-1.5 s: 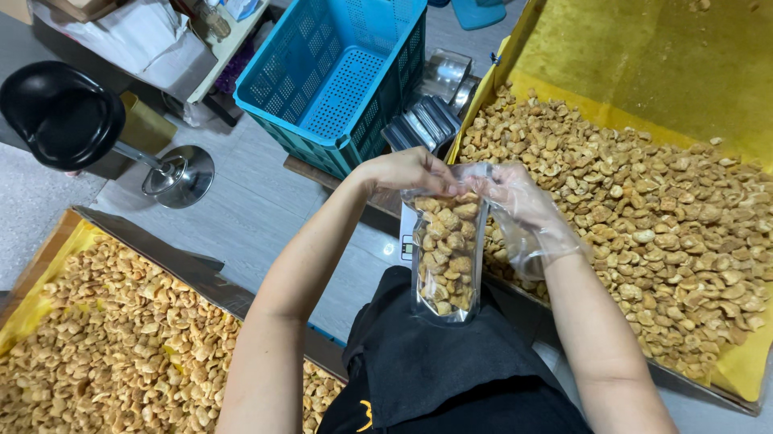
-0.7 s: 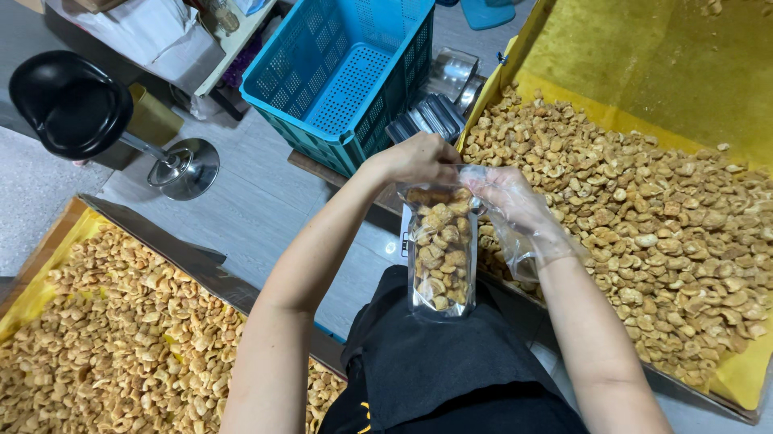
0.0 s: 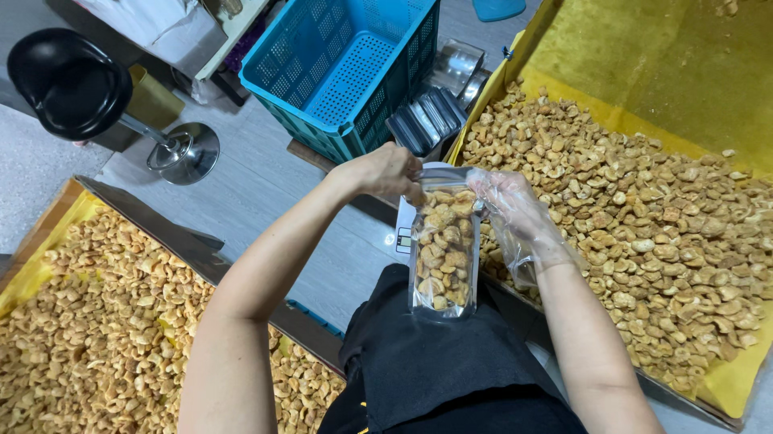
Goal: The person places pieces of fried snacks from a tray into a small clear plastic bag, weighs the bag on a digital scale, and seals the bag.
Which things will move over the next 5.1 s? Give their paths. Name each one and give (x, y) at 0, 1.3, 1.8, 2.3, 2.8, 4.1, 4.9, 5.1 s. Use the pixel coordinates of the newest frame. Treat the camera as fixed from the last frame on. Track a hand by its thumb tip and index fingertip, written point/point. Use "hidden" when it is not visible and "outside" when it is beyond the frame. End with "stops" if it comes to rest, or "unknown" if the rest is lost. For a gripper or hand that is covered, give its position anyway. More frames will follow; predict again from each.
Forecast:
clear plastic snack pouch: (444, 244) (326, 40) (332, 106) (340, 122) hidden hidden hidden hidden
clear plastic snack pouch: hidden hidden hidden hidden hidden (424, 76) (560, 146) (554, 152)
left hand: (418, 201)/(413, 186) (309, 30)/(315, 23) (325, 101)/(330, 95) (332, 133)/(341, 121) (353, 92)/(355, 78) (428, 96)/(430, 97) (550, 168)/(560, 166) (548, 172)/(559, 169)
right hand: (467, 183)/(468, 191) (338, 12)/(325, 4) (337, 89)/(336, 86) (332, 99)/(338, 96) (371, 60)/(371, 57) (445, 97)/(447, 93) (563, 172)/(553, 180) (562, 180)/(559, 190)

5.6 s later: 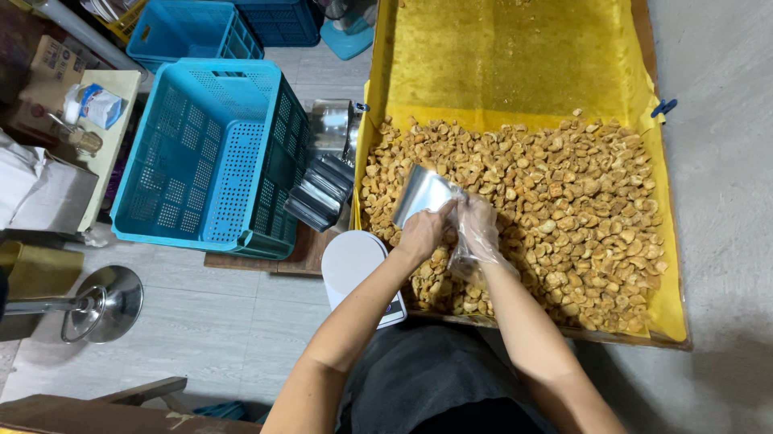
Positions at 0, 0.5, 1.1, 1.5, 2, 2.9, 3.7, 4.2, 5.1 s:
clear plastic snack pouch: (425, 198) (435, 191) (441, 171) (444, 179) (444, 184) (451, 178) (440, 187) (444, 176) (441, 173)
left hand: (438, 225)/(452, 202) (417, 217)/(421, 179) (433, 197)/(428, 175) (382, 173)/(381, 167) (382, 184)/(384, 177) (396, 183)/(404, 186) (428, 184)/(440, 179) (393, 172)/(369, 157) (392, 183)/(397, 186)
right hand: (462, 199)/(456, 204) (453, 194)/(453, 200) (447, 195)/(445, 188) (479, 185)/(472, 173) (488, 187)/(491, 177) (495, 180)/(486, 181) (440, 195)/(444, 177) (485, 180)/(489, 175) (483, 171)/(473, 179)

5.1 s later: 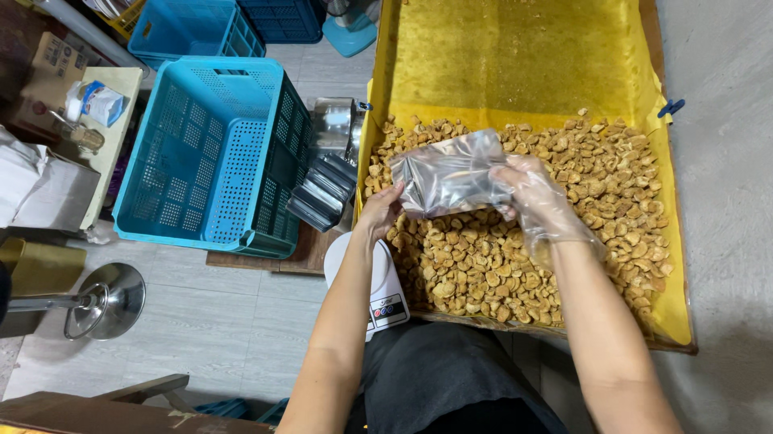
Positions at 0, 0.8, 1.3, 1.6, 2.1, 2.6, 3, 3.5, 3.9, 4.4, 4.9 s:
clear plastic snack pouch: (449, 176) (440, 192) (444, 184) (443, 191) (434, 186) (439, 187) (442, 191) (451, 199) (451, 195) (440, 191) (432, 193)
handful of fried snacks: hidden hidden hidden hidden hidden hidden (489, 170) (472, 148) hidden hidden hidden
left hand: (399, 185)/(404, 188) (420, 190)/(430, 186) (414, 196)/(439, 177) (417, 201)/(444, 169) (415, 202)/(434, 165) (425, 200)/(441, 164) (434, 201)/(443, 163) (445, 202)/(446, 173) (449, 199)/(444, 164) (436, 199)/(433, 163) (426, 199)/(424, 164)
right hand: (494, 174)/(483, 182) (436, 194)/(443, 183) (468, 184)/(450, 168) (489, 177)/(478, 147) (459, 179)/(475, 143) (483, 176)/(479, 182) (497, 165)/(504, 150) (481, 140)/(477, 127) (470, 136)/(459, 134) (451, 243)/(450, 214) (443, 269)/(451, 235)

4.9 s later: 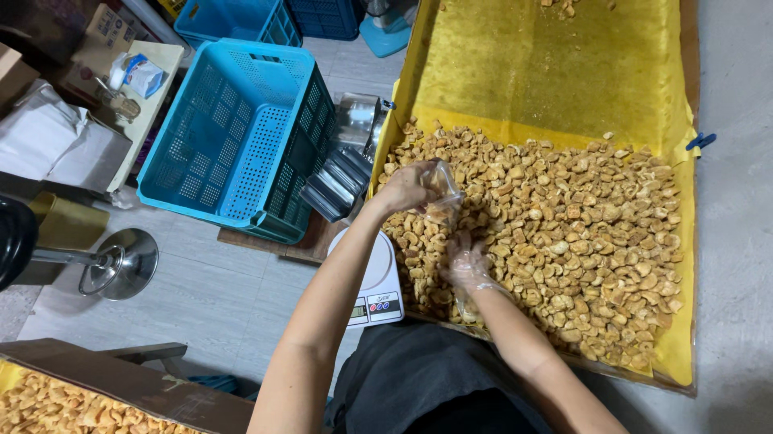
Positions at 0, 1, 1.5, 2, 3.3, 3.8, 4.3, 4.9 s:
clear plastic snack pouch: (440, 193) (470, 201) (459, 197) (456, 200) (479, 203) (461, 190) (463, 196) (469, 206)
left hand: (432, 197)/(435, 164) (462, 202)/(465, 160) (445, 200)/(453, 166) (442, 204)/(449, 171) (469, 195)/(483, 172) (449, 188)/(462, 162) (446, 200)/(466, 167) (456, 206)/(473, 174)
right hand: (442, 271)/(455, 239) (488, 141)/(485, 132) (449, 291)/(455, 247) (458, 296)/(454, 267) (527, 143)/(512, 157) (478, 305)/(480, 266) (483, 297)/(482, 273) (509, 178)/(498, 168)

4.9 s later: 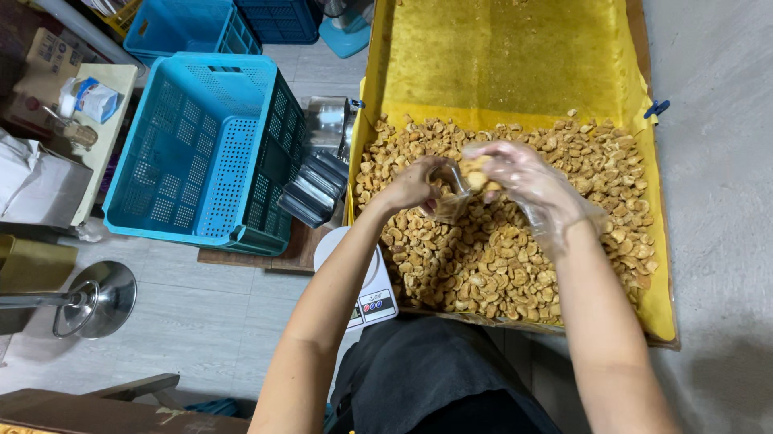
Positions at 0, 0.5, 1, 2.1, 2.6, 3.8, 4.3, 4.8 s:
clear plastic snack pouch: (448, 193) (447, 196) (439, 190) (443, 198) (441, 192) (444, 201) (436, 194) (425, 195)
left hand: (436, 194)/(448, 161) (435, 190)/(454, 166) (422, 185)/(442, 169) (432, 186)/(439, 169) (429, 184)/(441, 163) (436, 192)/(445, 169) (420, 189)/(437, 167) (411, 191)/(422, 165)
right hand: (483, 159)/(472, 151) (469, 158)/(457, 147) (497, 232)/(510, 208) (442, 179)/(432, 165) (488, 271)/(498, 246) (453, 202)/(448, 196) (494, 225)/(488, 223) (467, 224)/(470, 209)

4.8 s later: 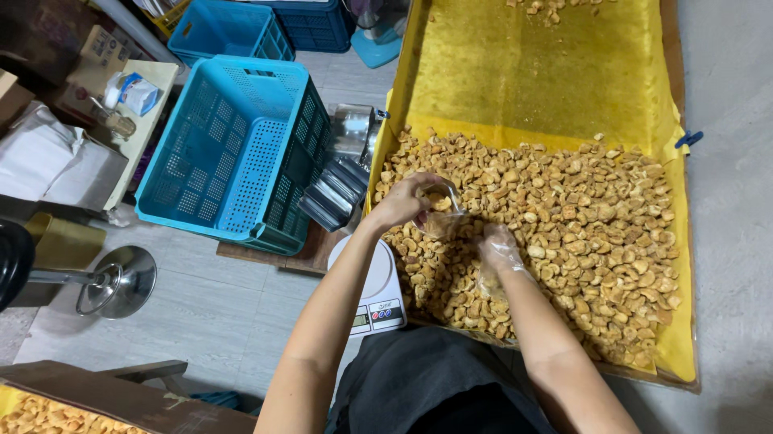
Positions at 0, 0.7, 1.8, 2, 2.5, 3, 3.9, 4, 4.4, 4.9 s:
clear plastic snack pouch: (441, 211) (454, 207) (458, 214) (440, 215) (377, 223) (352, 245) (351, 254) (350, 254) (353, 247) (377, 175)
left hand: (428, 206)/(440, 181) (439, 207)/(457, 182) (443, 204)/(460, 181) (432, 204)/(447, 188) (358, 222)/(365, 201) (330, 241)/(324, 220) (329, 247)/(321, 224) (329, 251)/(319, 227) (345, 268)/(331, 245) (347, 138)/(335, 147)
right hand: (481, 243)/(486, 228) (497, 201)/(490, 188) (510, 154)/(509, 142) (507, 178)/(506, 171) (454, 206)/(452, 198) (436, 223)/(432, 216) (429, 224)/(424, 218) (429, 222)/(424, 218) (430, 227)/(426, 222) (421, 233)/(415, 224)

